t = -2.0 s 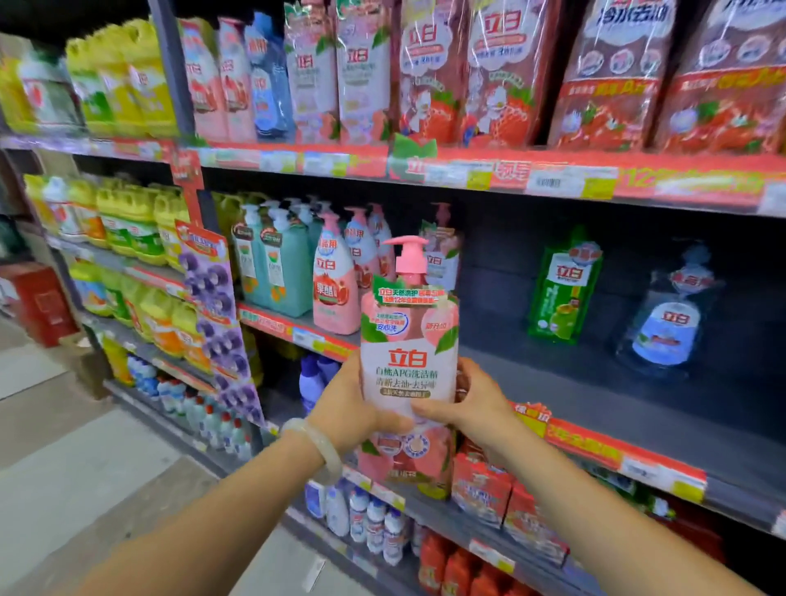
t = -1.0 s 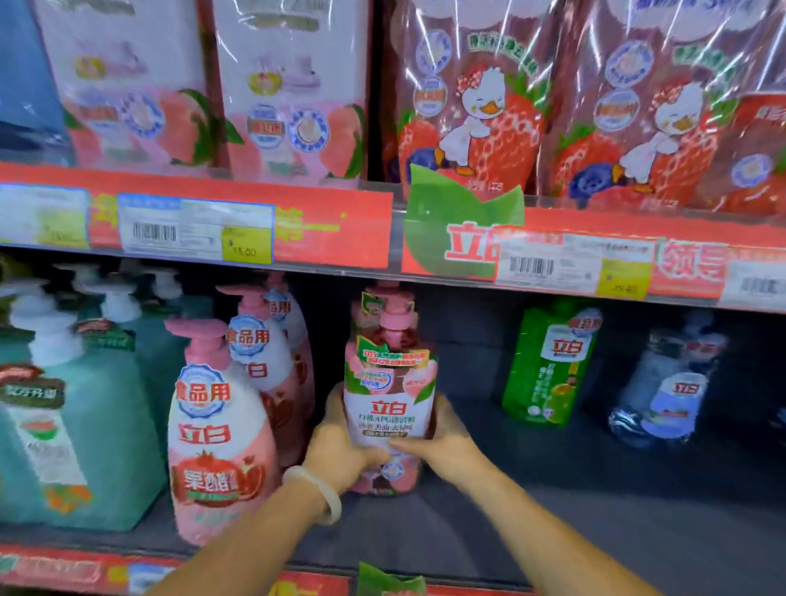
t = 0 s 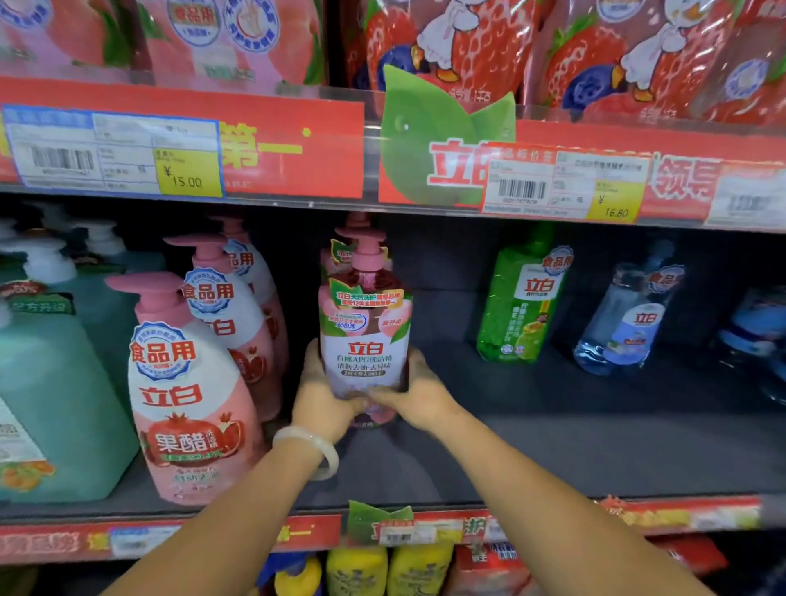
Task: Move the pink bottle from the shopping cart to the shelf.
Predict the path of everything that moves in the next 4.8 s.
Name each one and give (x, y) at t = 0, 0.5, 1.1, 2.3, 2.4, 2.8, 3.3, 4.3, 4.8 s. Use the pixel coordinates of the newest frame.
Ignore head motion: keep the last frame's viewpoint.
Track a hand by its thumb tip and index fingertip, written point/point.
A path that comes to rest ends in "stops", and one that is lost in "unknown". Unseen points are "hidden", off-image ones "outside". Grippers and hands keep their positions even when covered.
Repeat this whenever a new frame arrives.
left hand: (372, 402)/(342, 347) (526, 524)/(516, 442) unknown
right hand: (368, 391)/(394, 351) (538, 540)/(546, 471) unknown

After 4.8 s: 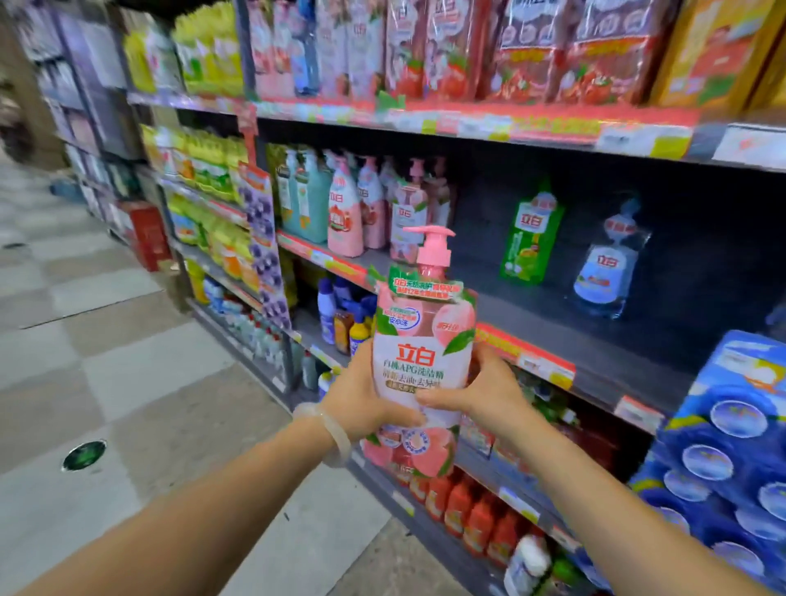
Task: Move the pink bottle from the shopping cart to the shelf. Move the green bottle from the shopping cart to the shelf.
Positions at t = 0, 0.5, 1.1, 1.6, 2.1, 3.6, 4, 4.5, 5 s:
pink peach dish soap pump bottle: (420, 362) (393, 241) (400, 214) (394, 224) (394, 225) hidden hidden hidden hidden
left hand: (419, 423)/(403, 350) (391, 274)/(381, 238) (393, 244)/(390, 208) (388, 255)/(387, 220) (385, 252)/(383, 218) outside outside outside outside
right hand: (417, 400)/(443, 348) (389, 261)/(410, 239) (392, 235)/(410, 215) (385, 244)/(401, 225) (383, 245)/(410, 228) outside outside outside outside

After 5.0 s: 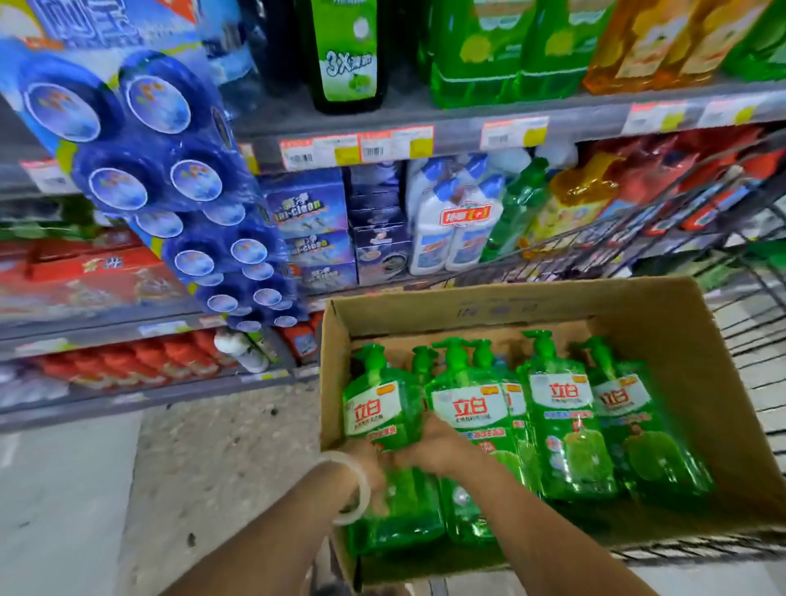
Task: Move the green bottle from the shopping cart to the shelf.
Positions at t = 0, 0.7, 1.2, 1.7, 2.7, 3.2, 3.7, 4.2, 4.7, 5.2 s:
green lime dish soap pump bottle: (386, 445) (399, 448) (226, 378) outside outside outside outside outside stops
left hand: (376, 489)/(367, 455) (418, 492)/(364, 447) (249, 457)/(228, 369) outside outside outside outside outside outside outside
right hand: (376, 470)/(390, 429) (402, 477)/(421, 418) (235, 470)/(268, 344) outside outside outside outside outside outside outside/(69, 354)

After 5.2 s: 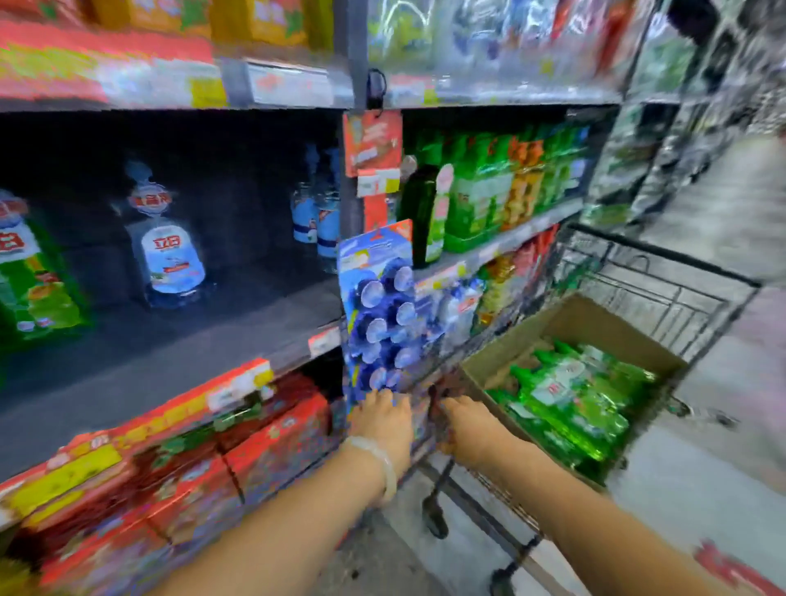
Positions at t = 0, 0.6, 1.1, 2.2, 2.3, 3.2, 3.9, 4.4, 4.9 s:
green lime dish soap pump bottle: (567, 403) (567, 403) (567, 403) (573, 386) (570, 372) (434, 533) (108, 356) (72, 308) (58, 288)
left hand: (398, 432)/(397, 395) (577, 448)/(578, 425) (563, 411)/(548, 386) (597, 408)/(560, 401) (593, 393)/(555, 384) outside/(425, 571) (156, 423)/(62, 375) (97, 363)/(17, 325) (65, 338)/outside
right hand: (435, 440)/(439, 405) (618, 463)/(618, 432) (591, 400)/(591, 383) (585, 389)/(581, 379) (582, 376)/(571, 368) (466, 572)/(450, 514) (134, 392)/(136, 338) (97, 341)/(88, 299) (65, 321)/(85, 272)

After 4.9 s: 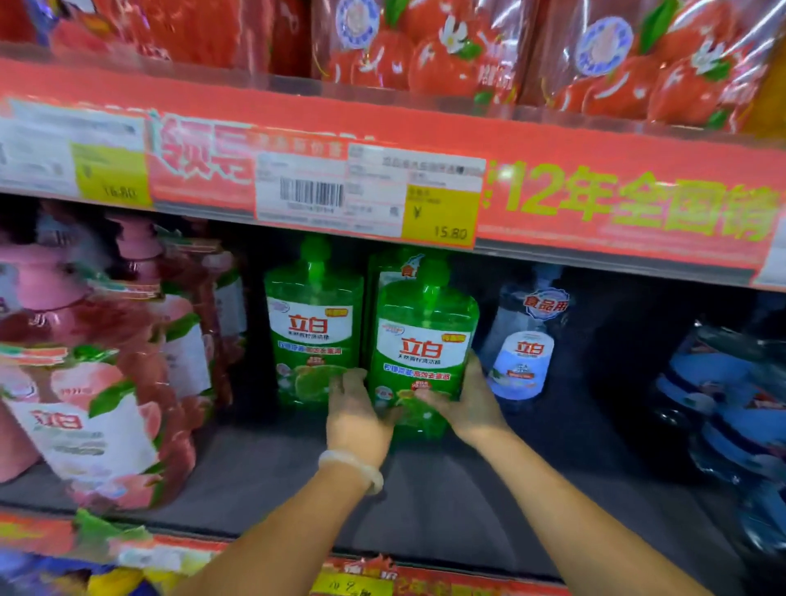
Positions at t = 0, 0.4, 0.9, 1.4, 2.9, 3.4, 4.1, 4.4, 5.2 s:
green lime dish soap pump bottle: (420, 354) (411, 339) (407, 335) (408, 334) hidden hidden hidden hidden hidden
left hand: (403, 407)/(365, 374) (350, 386)/(265, 341) (344, 374)/(274, 334) (342, 374)/(277, 332) unknown
right hand: (412, 393)/(445, 346) (402, 380)/(435, 337) (395, 386)/(431, 338) (397, 387)/(436, 340) unknown

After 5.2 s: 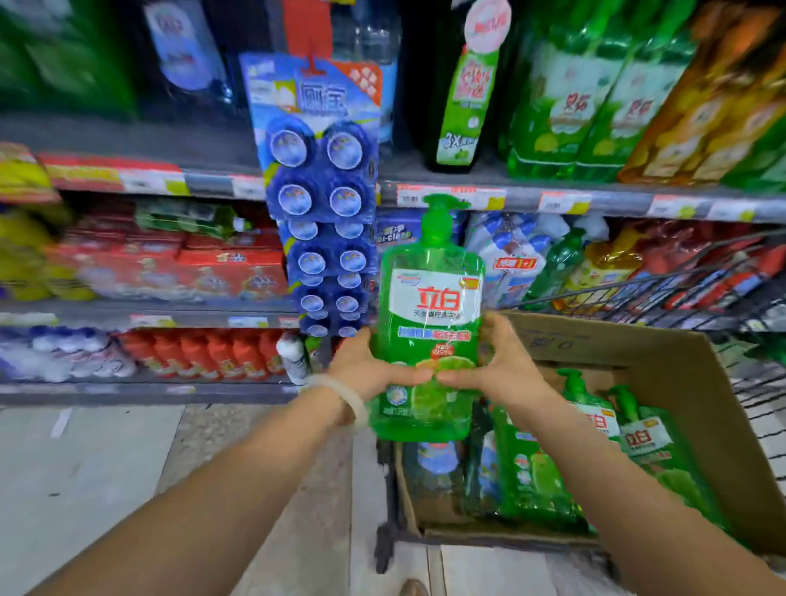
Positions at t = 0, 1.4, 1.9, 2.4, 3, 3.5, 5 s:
green lime dish soap pump bottle: (429, 329) outside outside outside outside outside hidden
left hand: (428, 382)/(409, 346) outside outside outside outside (66, 164)/(95, 136) (469, 412)/(489, 394)
right hand: (434, 383)/(462, 320) outside outside outside outside/(16, 65) (89, 165)/(112, 150) (536, 463)/(569, 439)

